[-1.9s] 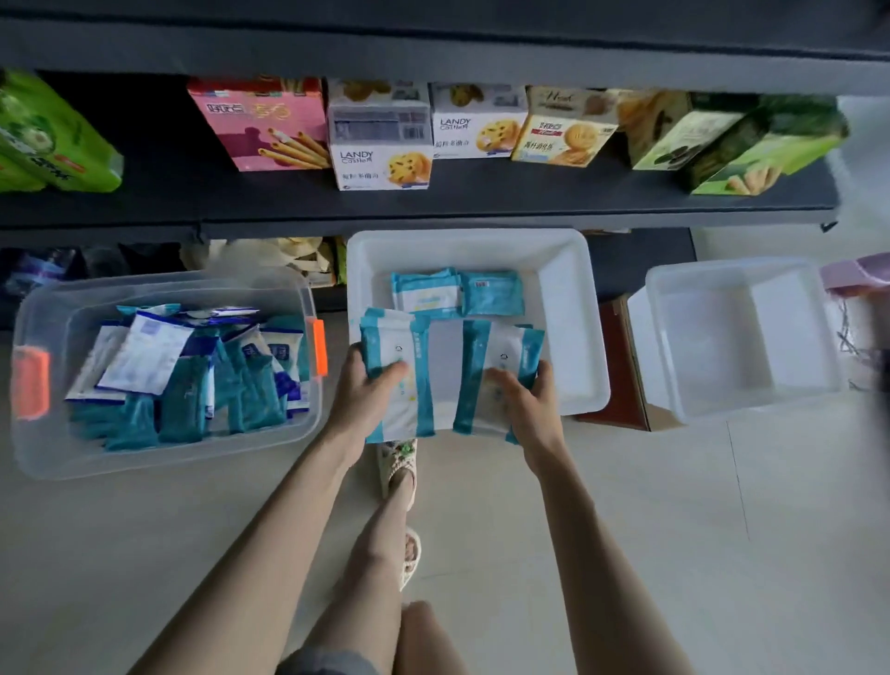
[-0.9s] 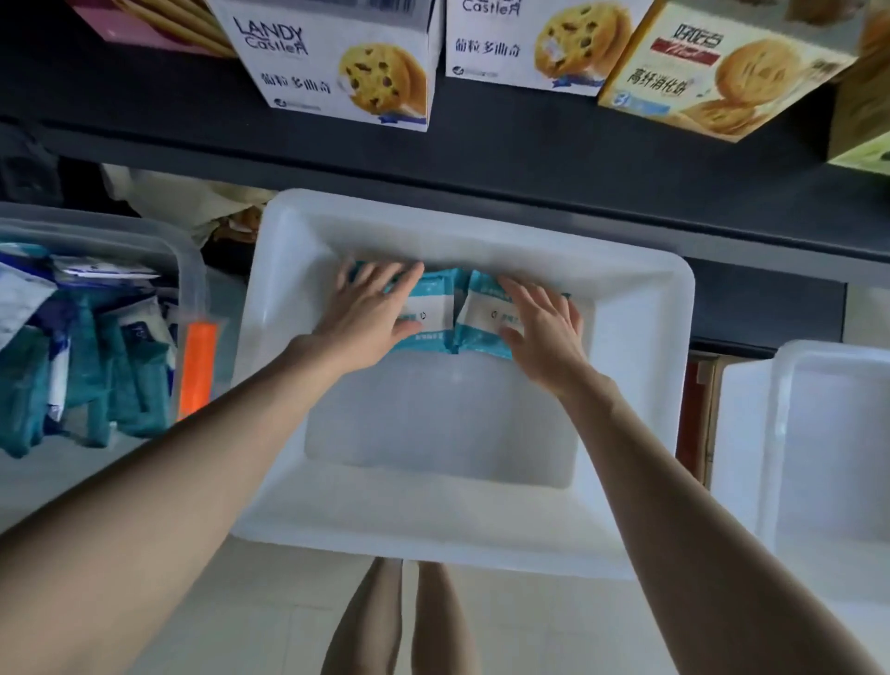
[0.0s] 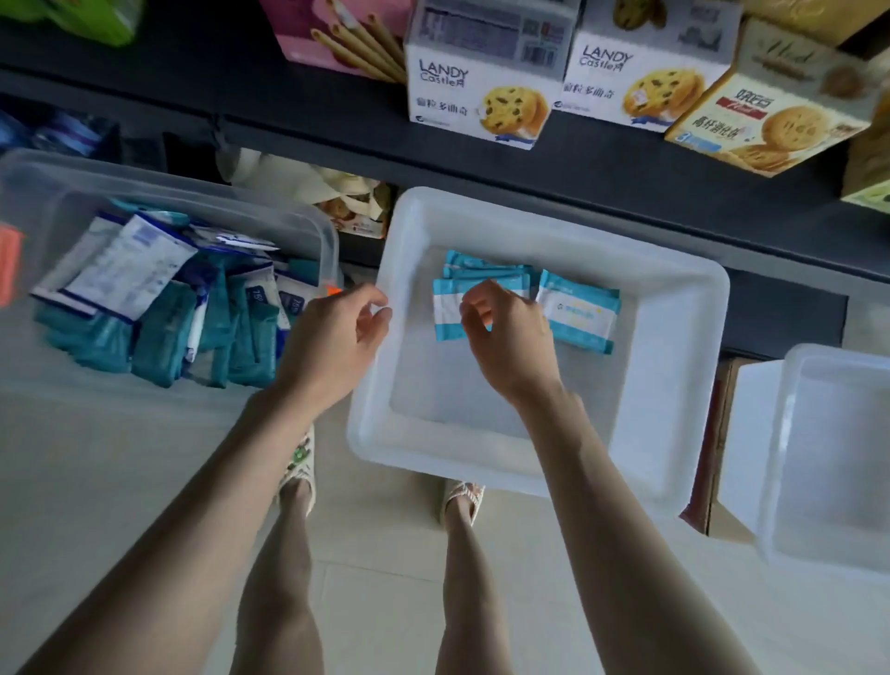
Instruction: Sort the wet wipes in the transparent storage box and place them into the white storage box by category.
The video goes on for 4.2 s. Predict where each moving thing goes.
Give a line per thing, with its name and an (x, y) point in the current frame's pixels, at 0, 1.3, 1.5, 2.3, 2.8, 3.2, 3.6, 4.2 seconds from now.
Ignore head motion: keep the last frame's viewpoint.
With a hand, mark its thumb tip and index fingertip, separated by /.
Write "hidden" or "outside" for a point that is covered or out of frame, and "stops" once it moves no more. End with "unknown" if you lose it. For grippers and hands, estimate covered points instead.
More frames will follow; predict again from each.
bunch of teal wet wipe packs: (164, 334) (170, 330) (167, 324) (132, 311) (119, 320) (168, 303) (89, 285) (388, 362)
bunch of teal wet wipe packs: (252, 338) (260, 332) (253, 327) (253, 331) (264, 340) (260, 340) (249, 334) (493, 374)
left hand: (387, 304)/(386, 301) (180, 327)/(158, 322) (180, 323)/(159, 317) (137, 313)/(125, 310) (144, 310)/(136, 306) (181, 289)/(190, 285) (110, 272)/(122, 266) (405, 339)/(398, 318)
right hand: (469, 300)/(466, 301) (222, 324)/(250, 321) (212, 322)/(220, 321) (196, 332)/(208, 321) (209, 333)/(214, 318) (196, 326)/(201, 309) (205, 317)/(219, 306) (476, 365)/(493, 351)

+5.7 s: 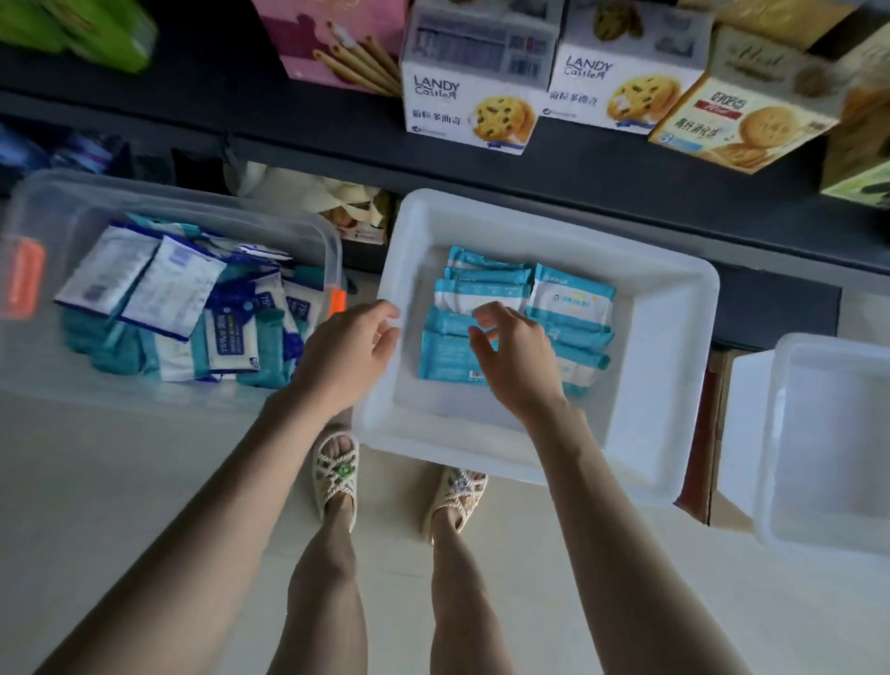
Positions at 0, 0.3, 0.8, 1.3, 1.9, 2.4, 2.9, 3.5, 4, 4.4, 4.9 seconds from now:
bunch of teal wet wipe packs: (267, 351) (267, 351) (267, 351) (276, 344) (267, 331) (139, 334) (187, 322) (191, 307) (188, 314) (212, 346) (503, 413)
bunch of teal wet wipe packs: (103, 341) (103, 341) (103, 341) (103, 341) (103, 341) (103, 341) (119, 320) (137, 296) (110, 300) (111, 310) (409, 373)
left hand: (395, 324)/(398, 310) (224, 353)/(229, 342) (164, 349)/(154, 337) (199, 335)/(159, 330) (127, 320)/(131, 335) (106, 306)/(118, 295) (114, 295)/(72, 292) (132, 293)/(93, 295) (104, 312)/(99, 293) (108, 329)/(140, 313) (420, 400)/(405, 364)
right hand: (473, 325)/(472, 313) (315, 330)/(315, 327) (230, 341)/(243, 334) (234, 344)/(262, 335) (234, 316)/(267, 332) (128, 308)/(142, 314) (171, 302)/(182, 302) (170, 287)/(183, 282) (165, 292)/(169, 284) (183, 315)/(193, 307) (503, 412)/(508, 389)

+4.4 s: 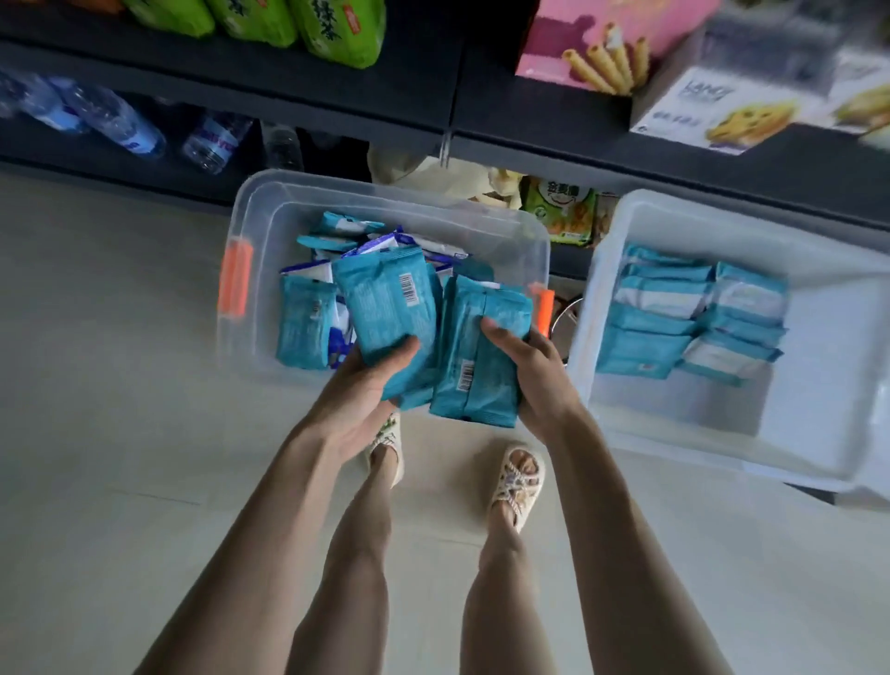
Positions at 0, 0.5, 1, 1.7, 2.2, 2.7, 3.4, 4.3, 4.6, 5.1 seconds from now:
bunch of teal wet wipe packs: (481, 351) (761, 414) (718, 367) (710, 392) stops
bunch of teal wet wipe packs: (391, 317) (687, 380) (681, 352) (658, 371) stops
bunch of blue and white wipe packs: (381, 275) (381, 275) (381, 275) (381, 275) (381, 275) (381, 275) (398, 290) (376, 326) (370, 325) (566, 476)
bunch of blue and white wipe packs: (428, 333) (428, 333) (428, 333) (428, 333) (428, 333) (428, 333) (428, 333) (435, 314) (442, 319) (701, 490)
left hand: (422, 340)/(425, 320) (710, 405)/(685, 369) (677, 365)/(679, 328) (681, 354)/(675, 328) (578, 364)/(573, 353) (359, 353)/(359, 346) (392, 290)/(373, 300) (382, 314)/(365, 309) (376, 312)/(371, 299) (699, 519)/(585, 371)
right hand: (480, 324)/(474, 315) (787, 416)/(788, 394) (746, 381)/(743, 351) (737, 371)/(728, 344) (649, 348)/(635, 339) (438, 344)/(428, 338) (403, 298)/(408, 307) (427, 307)/(463, 303) (433, 322)/(447, 307) (742, 455)/(708, 426)

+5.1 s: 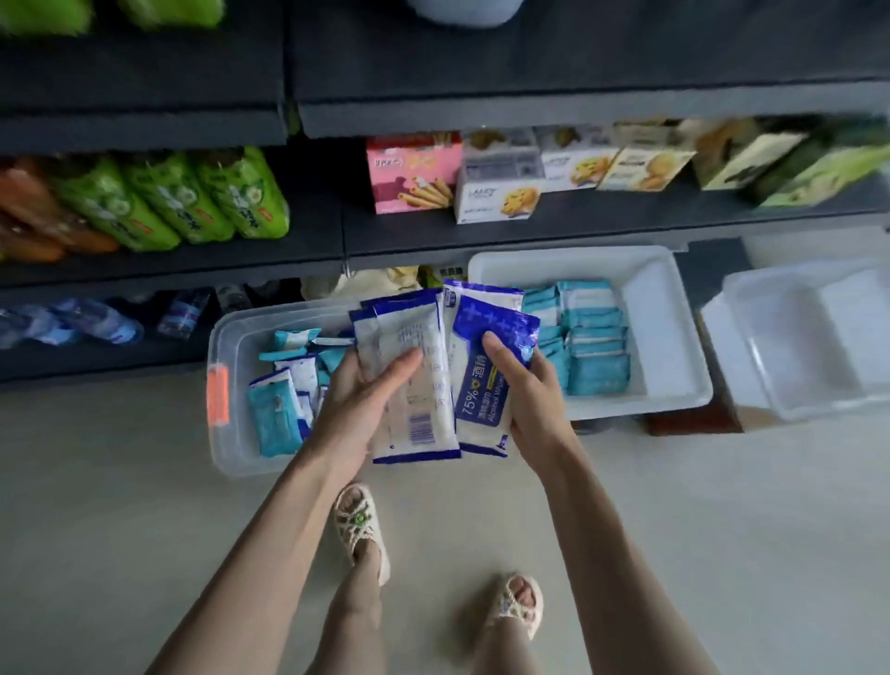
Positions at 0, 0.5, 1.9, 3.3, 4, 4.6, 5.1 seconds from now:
bunch of blue and white wipe packs: (406, 379) outside (885, 313) (754, 322) stops
bunch of blue and white wipe packs: (488, 373) outside outside (783, 318) stops
left hand: (427, 349)/(405, 332) outside outside/(867, 301) (788, 306)/(776, 296) outside outside/(679, 627) (209, 498)/(209, 481)
right hand: (481, 340)/(476, 340) outside outside (832, 294)/(816, 288) outside (820, 492)/(758, 473) (337, 417)/(324, 411)

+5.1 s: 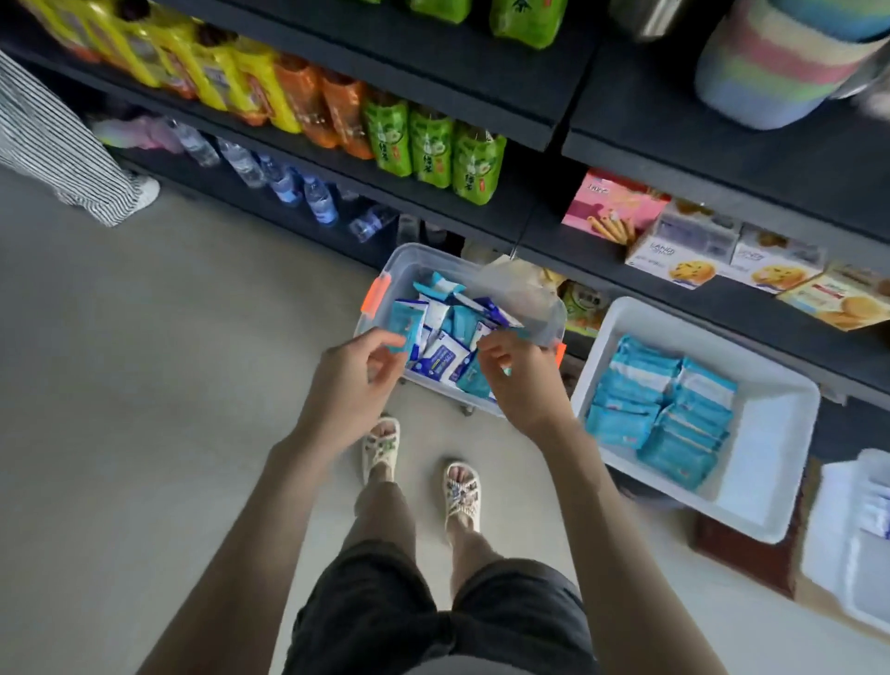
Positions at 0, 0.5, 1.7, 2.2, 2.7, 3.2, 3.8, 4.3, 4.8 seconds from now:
bunch of teal wet wipe packs: (405, 327) (405, 327) (453, 322) (470, 338) (497, 359) (500, 351) (585, 386) (725, 456) (670, 453)
bunch of teal wet wipe packs: (463, 324) (463, 324) (463, 324) (463, 324) (464, 322) (463, 317) (537, 360) (666, 418) (637, 431)
left hand: (401, 355)/(404, 347) (391, 314)/(393, 309) (430, 283)/(423, 296) (443, 326)/(443, 334) (474, 320)/(457, 316) (467, 318)/(456, 309) (545, 344)/(548, 347) (676, 411)/(666, 394) (632, 435)/(639, 412)
right hand: (486, 354)/(478, 346) (441, 330)/(438, 328) (454, 325)/(454, 320) (465, 335)/(468, 340) (496, 361)/(504, 355) (496, 353)/(503, 344) (590, 371)/(583, 369) (727, 439)/(727, 435) (679, 449)/(683, 432)

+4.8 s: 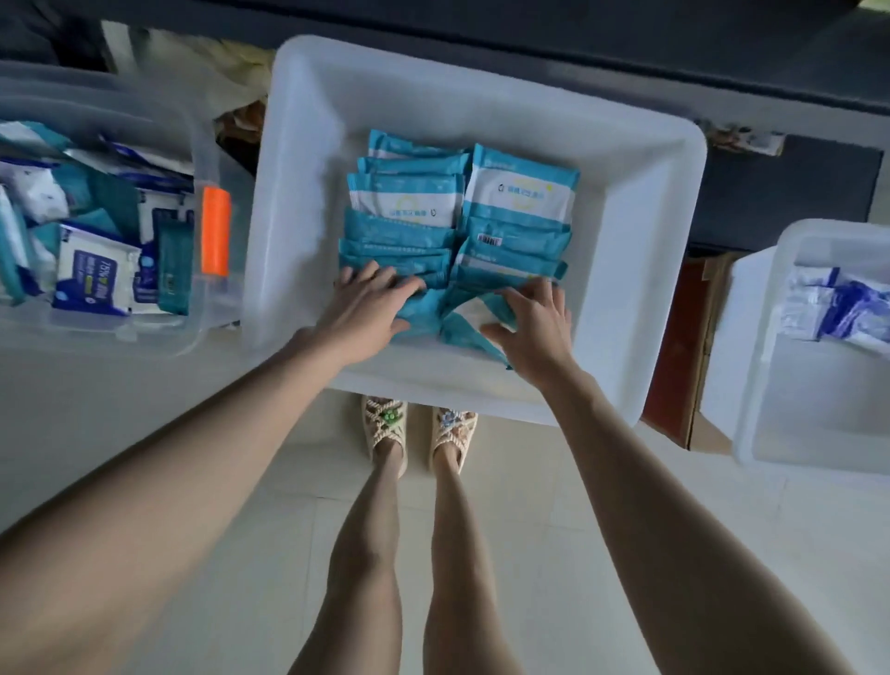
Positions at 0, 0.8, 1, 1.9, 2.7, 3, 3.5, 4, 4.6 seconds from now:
bunch of teal wet wipe packs: (483, 326) (497, 337) (497, 337) (497, 337) hidden hidden hidden hidden hidden
bunch of teal wet wipe packs: (414, 309) (384, 318) stops
bunch of blue and white wipe packs: (96, 271) (96, 271) (96, 271) (92, 265) (36, 207) (32, 202) (90, 215) (99, 244) (61, 253)
teal and white wet wipe pack: (11, 250) (11, 250) (11, 250) (11, 250) outside (9, 241) (38, 257) (45, 248) (6, 248)
left hand: (408, 319)/(418, 274) (340, 277)/(345, 264) (181, 256)/(188, 261) (80, 266)/(68, 255) outside outside (26, 225)/(13, 226) (39, 213)/(45, 223) outside/(20, 233)
right hand: (483, 320)/(496, 286) (425, 270)/(430, 252) (277, 235)/(284, 230) (95, 265)/(131, 263) (44, 211)/(39, 216) (0, 192)/(41, 209) (82, 206)/(82, 198) (94, 234)/(86, 223) (55, 225)/(54, 227)

